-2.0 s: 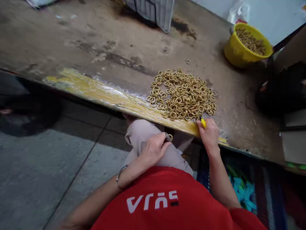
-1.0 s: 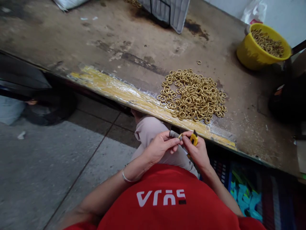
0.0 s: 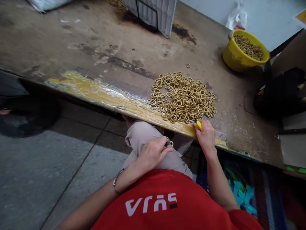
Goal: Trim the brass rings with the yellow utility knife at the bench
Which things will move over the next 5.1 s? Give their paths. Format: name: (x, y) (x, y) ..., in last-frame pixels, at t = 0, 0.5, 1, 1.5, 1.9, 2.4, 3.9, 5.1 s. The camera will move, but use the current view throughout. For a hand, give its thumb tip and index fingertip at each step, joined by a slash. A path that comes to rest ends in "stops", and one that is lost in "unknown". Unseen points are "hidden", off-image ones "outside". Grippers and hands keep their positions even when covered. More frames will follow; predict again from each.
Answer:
yellow utility knife: (199, 125) (189, 141) (185, 148) (184, 147) (183, 148) (178, 150) (180, 146) (184, 144)
brass ring: hidden (176, 143) (171, 149) (169, 144) (170, 144) (172, 143) stops
left hand: (171, 148)/(164, 150) (176, 143)/(172, 144) (175, 149)/(169, 150) (169, 141)/(167, 145) (170, 148)/(169, 149) (170, 150)/(168, 153) (172, 144)/(169, 147) (172, 146)/(171, 149)
right hand: (197, 123)/(197, 124) (177, 144)/(180, 149) (171, 150)/(174, 157) (171, 147)/(168, 149) (174, 145)/(169, 143) (177, 143)/(175, 142) (179, 144)/(175, 144) (179, 141)/(176, 144)

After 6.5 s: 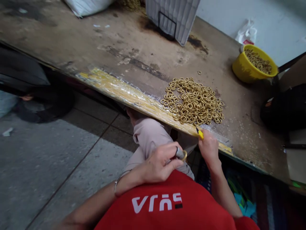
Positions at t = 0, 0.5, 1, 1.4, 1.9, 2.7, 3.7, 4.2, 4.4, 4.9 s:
yellow utility knife: (200, 134) (173, 121) (185, 127) (190, 132) (187, 139) (200, 132) (193, 131) (184, 140) stops
brass ring: (185, 155) (174, 139) hidden hidden hidden hidden hidden hidden hidden hidden
brass ring: hidden hidden (176, 127) (182, 130) (179, 132) (181, 142) hidden hidden hidden hidden
left hand: (181, 157)/(179, 162) (177, 149)/(173, 146) (172, 131)/(174, 128) (178, 132)/(180, 132) (181, 135)/(178, 137) (179, 144)/(174, 150) (180, 131)/(179, 135) (182, 135)/(179, 137) (181, 136)/(177, 140) (181, 137)/(177, 139)
right hand: (200, 134)/(196, 132) (179, 122)/(176, 121) (177, 122)/(178, 126) (183, 125)/(184, 130) (185, 136)/(183, 137) (200, 133)/(197, 131) (184, 129)/(185, 138) (186, 138)/(183, 139) stops

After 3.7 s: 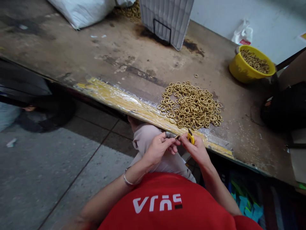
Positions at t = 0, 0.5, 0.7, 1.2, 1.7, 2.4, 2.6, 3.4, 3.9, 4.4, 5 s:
yellow utility knife: (191, 138) (183, 146) (182, 147) (182, 148) (194, 140) (182, 129) (192, 126) (188, 139) (181, 144) (194, 138) (193, 145)
brass ring: (177, 137) (179, 140) (179, 140) (177, 140) (180, 160) hidden hidden hidden hidden hidden hidden
brass ring: hidden hidden hidden hidden hidden hidden hidden (174, 137) (175, 137) (173, 149) hidden
left hand: (177, 139)/(177, 142) (179, 143)/(177, 145) (178, 145)/(175, 148) (178, 145)/(175, 147) (177, 161)/(175, 162) (173, 142)/(169, 145) (172, 135)/(170, 136) (175, 139)/(172, 143) (174, 142)/(173, 144) (171, 154)/(169, 159) (172, 145)/(171, 142)
right hand: (181, 136)/(183, 145) (185, 145)/(181, 145) (184, 143)/(182, 145) (184, 144)/(180, 145) (194, 141)/(190, 139) (184, 129)/(181, 129) (186, 124)/(185, 128) (178, 137)/(177, 142) (181, 140)/(178, 142) (192, 137)/(189, 138) (180, 145)/(179, 146)

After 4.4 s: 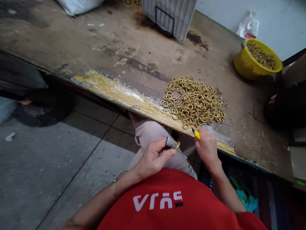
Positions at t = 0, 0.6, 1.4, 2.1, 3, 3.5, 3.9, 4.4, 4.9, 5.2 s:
yellow utility knife: (197, 134) (196, 141) (186, 146) (190, 128) (187, 127) (190, 132) (196, 135) (186, 140) (190, 131) (188, 125)
brass ring: hidden (179, 141) (183, 140) (183, 147) hidden hidden hidden hidden hidden hidden
brass ring: hidden hidden hidden hidden hidden (185, 132) (185, 135) (181, 134) (183, 145) (181, 147)
left hand: (175, 150)/(173, 155) (176, 142)/(175, 138) (185, 145)/(180, 147) (180, 151)/(178, 152) (186, 139)/(182, 134) (189, 137)/(184, 132) (188, 139)/(184, 137) (183, 139)/(180, 141) (181, 149)/(178, 154) (182, 149)/(179, 151)
right hand: (195, 133)/(192, 134) (183, 141)/(182, 142) (187, 144)/(181, 139) (190, 128)/(189, 127) (190, 128)/(188, 129) (187, 132)/(184, 134) (187, 130)/(186, 132) (187, 140)/(181, 137) (196, 135)/(191, 134) (187, 125)/(186, 126)

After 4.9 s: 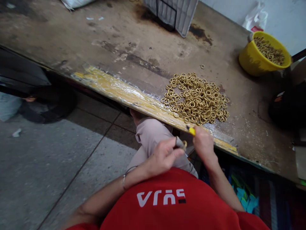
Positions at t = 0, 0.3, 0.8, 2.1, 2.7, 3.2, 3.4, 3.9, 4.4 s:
yellow utility knife: (192, 130) (190, 124) (196, 128) (184, 140) (187, 126) (181, 124) (187, 130) (183, 141) (195, 130)
brass ring: hidden hidden (182, 126) (180, 133) (179, 146) hidden hidden hidden hidden
brass ring: hidden hidden hidden hidden hidden (172, 123) (173, 131) (177, 135) (182, 155)
left hand: (182, 148)/(179, 154) (183, 148)/(181, 150) (182, 134)/(180, 131) (178, 138)/(178, 141) (179, 147)/(175, 152) (168, 129)/(167, 131) (173, 131)/(171, 135) (178, 142)/(175, 144) (180, 156)/(174, 163)
right hand: (198, 135)/(193, 132) (189, 124)/(188, 124) (184, 127)/(184, 130) (186, 138)/(183, 139) (189, 126)/(186, 124) (174, 123)/(175, 127) (176, 130)/(178, 135) (185, 139)/(181, 140) (197, 133)/(193, 131)

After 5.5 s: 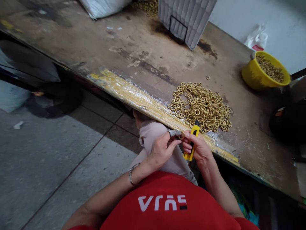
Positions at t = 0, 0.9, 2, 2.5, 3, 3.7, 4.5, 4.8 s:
yellow utility knife: (192, 142) (186, 147) (190, 138) (186, 147) (195, 137) (194, 132) (197, 148) (196, 148)
brass ring: (182, 136) (184, 143) hidden hidden hidden hidden hidden hidden
brass ring: hidden hidden (178, 138) (182, 141) (186, 155) hidden hidden hidden
brass ring: hidden hidden hidden hidden hidden (181, 131) (184, 142) (182, 142)
left hand: (178, 140)/(179, 137) (181, 147)/(178, 152) (178, 137)/(175, 141) (182, 147)/(179, 148) (185, 161)/(181, 164) (182, 155)/(180, 154) (184, 147)/(182, 147) (182, 146)/(180, 146)
right hand: (185, 134)/(187, 137) (188, 144)/(185, 145) (180, 137)/(180, 141) (187, 145)/(184, 145) (195, 136)/(191, 133) (184, 130)/(187, 137) (185, 146)/(183, 148) (184, 148)/(179, 148)

